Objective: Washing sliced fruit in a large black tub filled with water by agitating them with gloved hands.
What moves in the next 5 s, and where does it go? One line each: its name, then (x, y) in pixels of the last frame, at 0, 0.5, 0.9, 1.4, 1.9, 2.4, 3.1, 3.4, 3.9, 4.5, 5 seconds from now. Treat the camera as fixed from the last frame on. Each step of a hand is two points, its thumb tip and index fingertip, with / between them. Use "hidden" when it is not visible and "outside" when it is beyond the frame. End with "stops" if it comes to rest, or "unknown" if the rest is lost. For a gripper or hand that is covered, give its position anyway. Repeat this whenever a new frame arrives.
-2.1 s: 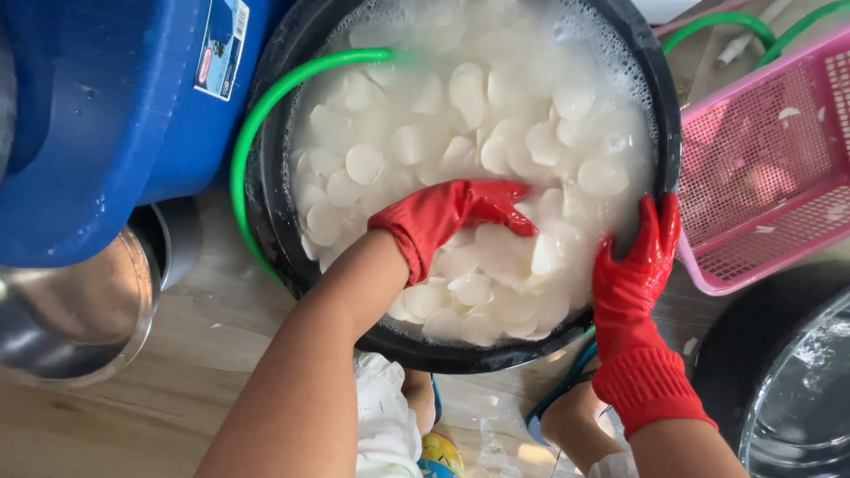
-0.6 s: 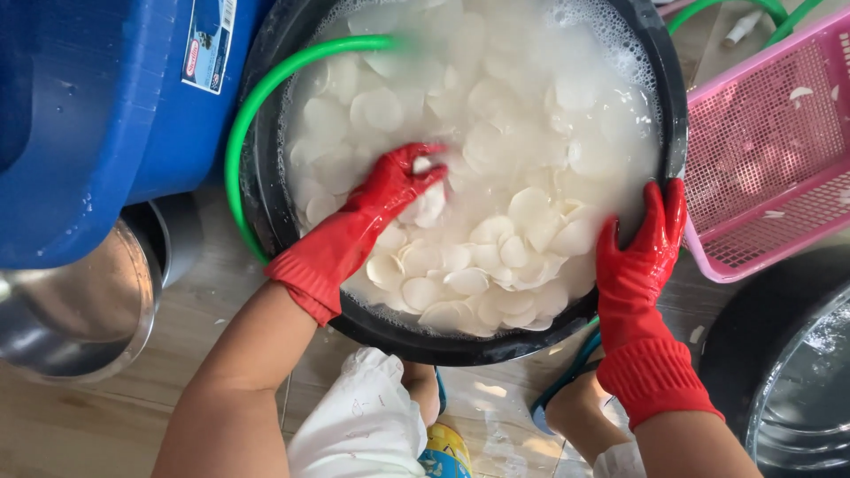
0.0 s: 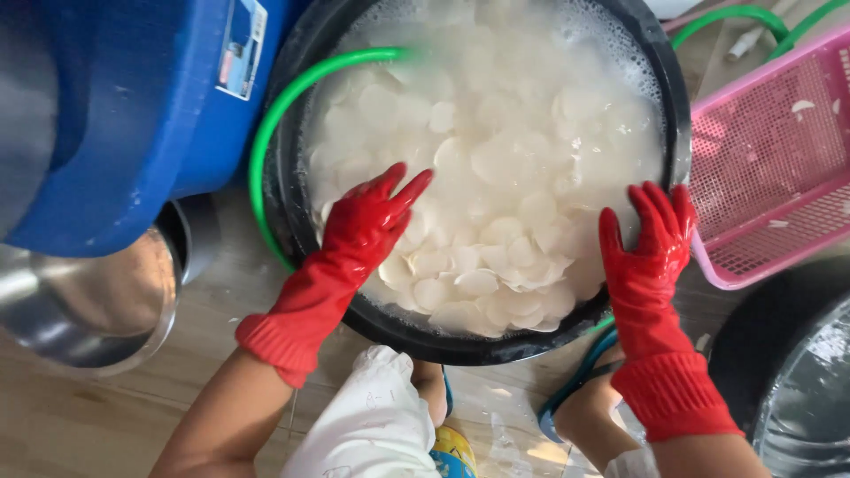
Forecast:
thin white fruit slices: (483, 189) (470, 192) (471, 190) (467, 189) (467, 187) (470, 186) (468, 190) (484, 185) (474, 181) stops
left hand: (400, 211)/(424, 175) (358, 232)/(353, 213) (350, 242)/(349, 222) (345, 242)/(345, 219) (347, 241)/(347, 218) (346, 239)/(346, 216) (347, 241)/(346, 217) (344, 237)/(345, 215) (342, 240)/(342, 221) (345, 237)/(345, 216) (345, 235)/(345, 214)
right hand: (605, 215)/(633, 191) (525, 217)/(539, 207) (534, 185)/(548, 200) (511, 194)/(525, 192) (471, 191)/(496, 188) (497, 182)/(517, 181) (496, 205)/(512, 167) (595, 187)/(640, 167) (544, 154)/(564, 156) (501, 180)/(514, 181) (490, 200)/(513, 183)

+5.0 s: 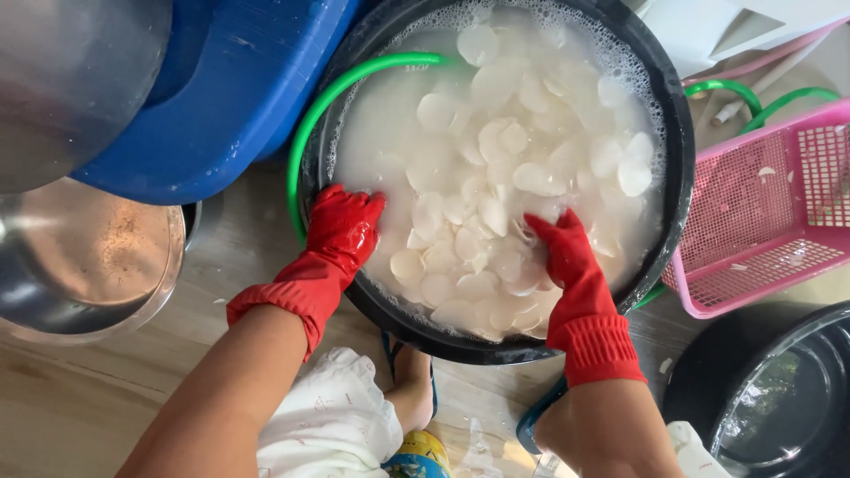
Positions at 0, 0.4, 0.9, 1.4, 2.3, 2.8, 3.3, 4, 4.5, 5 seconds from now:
right hand: (522, 209)/(540, 198) (538, 217)/(568, 199) (493, 245)/(511, 247) (509, 215)/(539, 201) (529, 216)/(537, 217) (535, 222)/(524, 217) (502, 204)/(508, 213) (520, 221)/(535, 191) (458, 190)/(479, 150) (484, 199)/(512, 197)

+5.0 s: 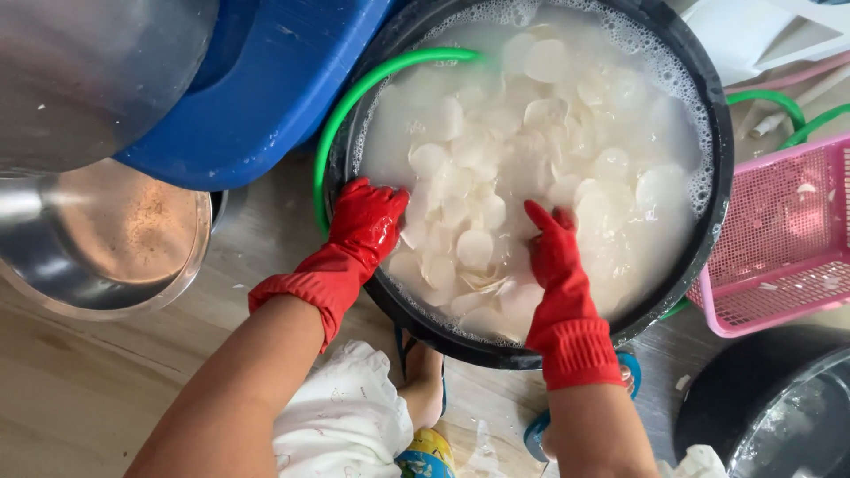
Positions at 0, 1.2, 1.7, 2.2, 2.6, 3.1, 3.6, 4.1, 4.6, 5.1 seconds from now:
right hand: (511, 200)/(538, 200) (535, 227)/(552, 217) (535, 242)/(561, 213) (489, 280)/(493, 256) (533, 213)/(544, 213) (520, 228)/(535, 221) (510, 236)/(527, 198) (459, 209)/(453, 186) (466, 269)/(445, 231) (524, 244)/(525, 218)

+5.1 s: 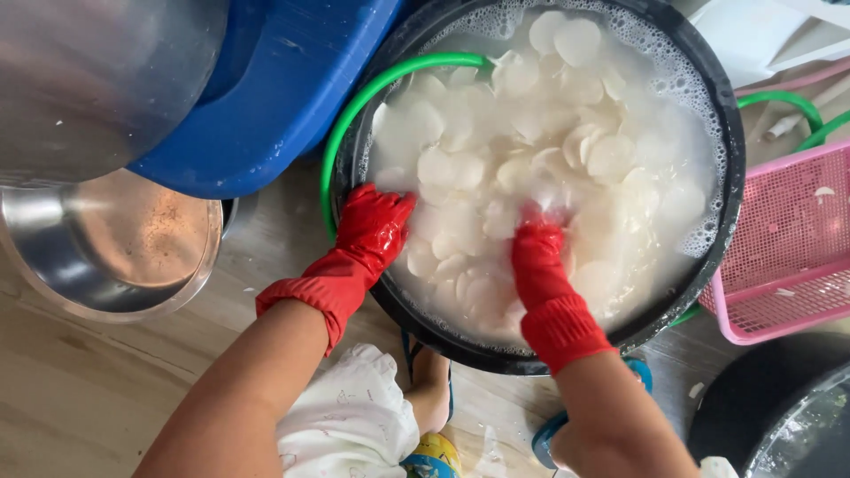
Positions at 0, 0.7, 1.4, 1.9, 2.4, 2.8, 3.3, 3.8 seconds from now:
right hand: (531, 249)/(533, 223) (529, 201)/(550, 208) (525, 192)/(538, 199) (488, 177)/(514, 177) (532, 204)/(538, 219) (516, 242)/(532, 215) (455, 239)/(482, 206) (463, 213)/(471, 222)

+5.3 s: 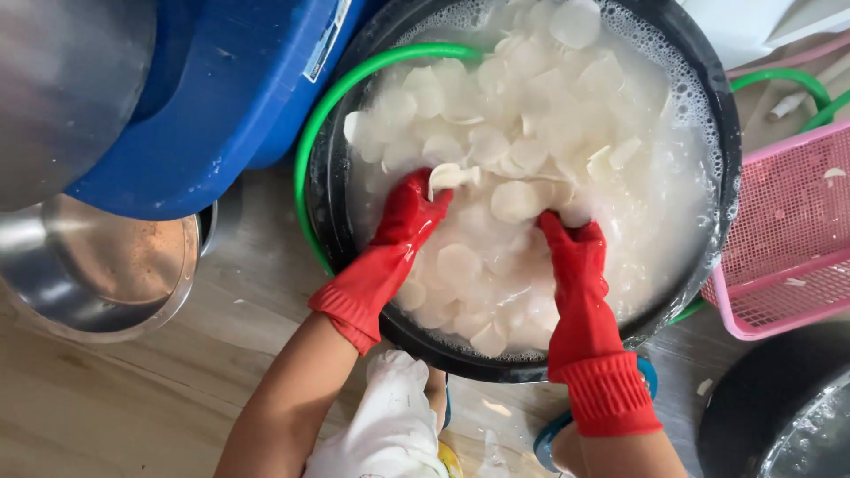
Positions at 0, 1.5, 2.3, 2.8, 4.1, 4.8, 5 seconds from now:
left hand: (462, 187)/(452, 179) (435, 189)/(427, 123) (442, 184)/(431, 151) (446, 186)/(434, 164) (459, 117)/(445, 114) (478, 215)/(498, 171) (463, 232)/(481, 194)
right hand: (533, 217)/(550, 219) (492, 187)/(476, 133) (525, 212)/(543, 191) (533, 210)/(538, 206) (584, 152)/(590, 152) (558, 214)/(585, 154) (554, 238)/(560, 193)

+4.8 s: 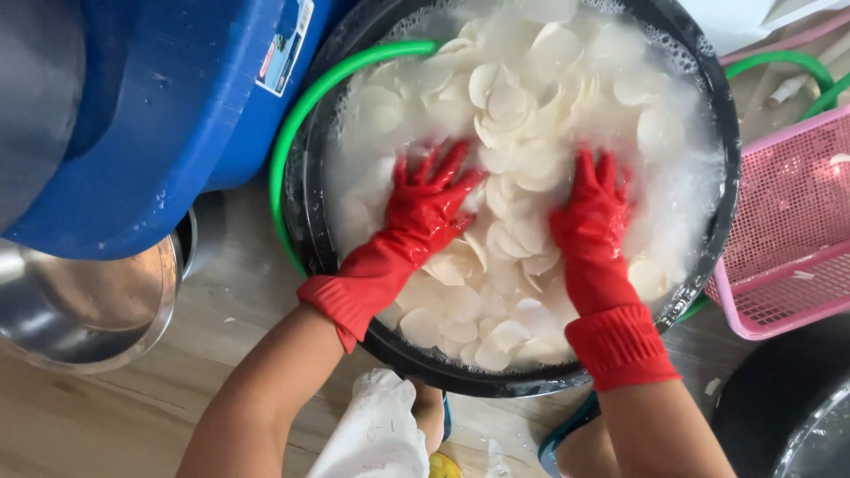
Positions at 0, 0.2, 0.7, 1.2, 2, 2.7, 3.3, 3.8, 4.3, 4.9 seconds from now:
left hand: (467, 219)/(484, 173) (453, 237)/(469, 196) (446, 216)/(457, 175) (447, 188)/(445, 144) (470, 184)/(473, 159) (433, 172)/(425, 148) (429, 180)/(416, 151) (454, 241)/(439, 211) (451, 207)/(441, 182) (432, 217)/(431, 188)
right hand: (551, 213)/(577, 150) (549, 237)/(553, 190) (546, 214)/(557, 185) (528, 177)/(516, 126) (550, 203)/(566, 177) (555, 205)/(570, 181) (519, 218)/(527, 179) (563, 188)/(593, 143) (518, 213)/(534, 184) (509, 238)/(538, 196)

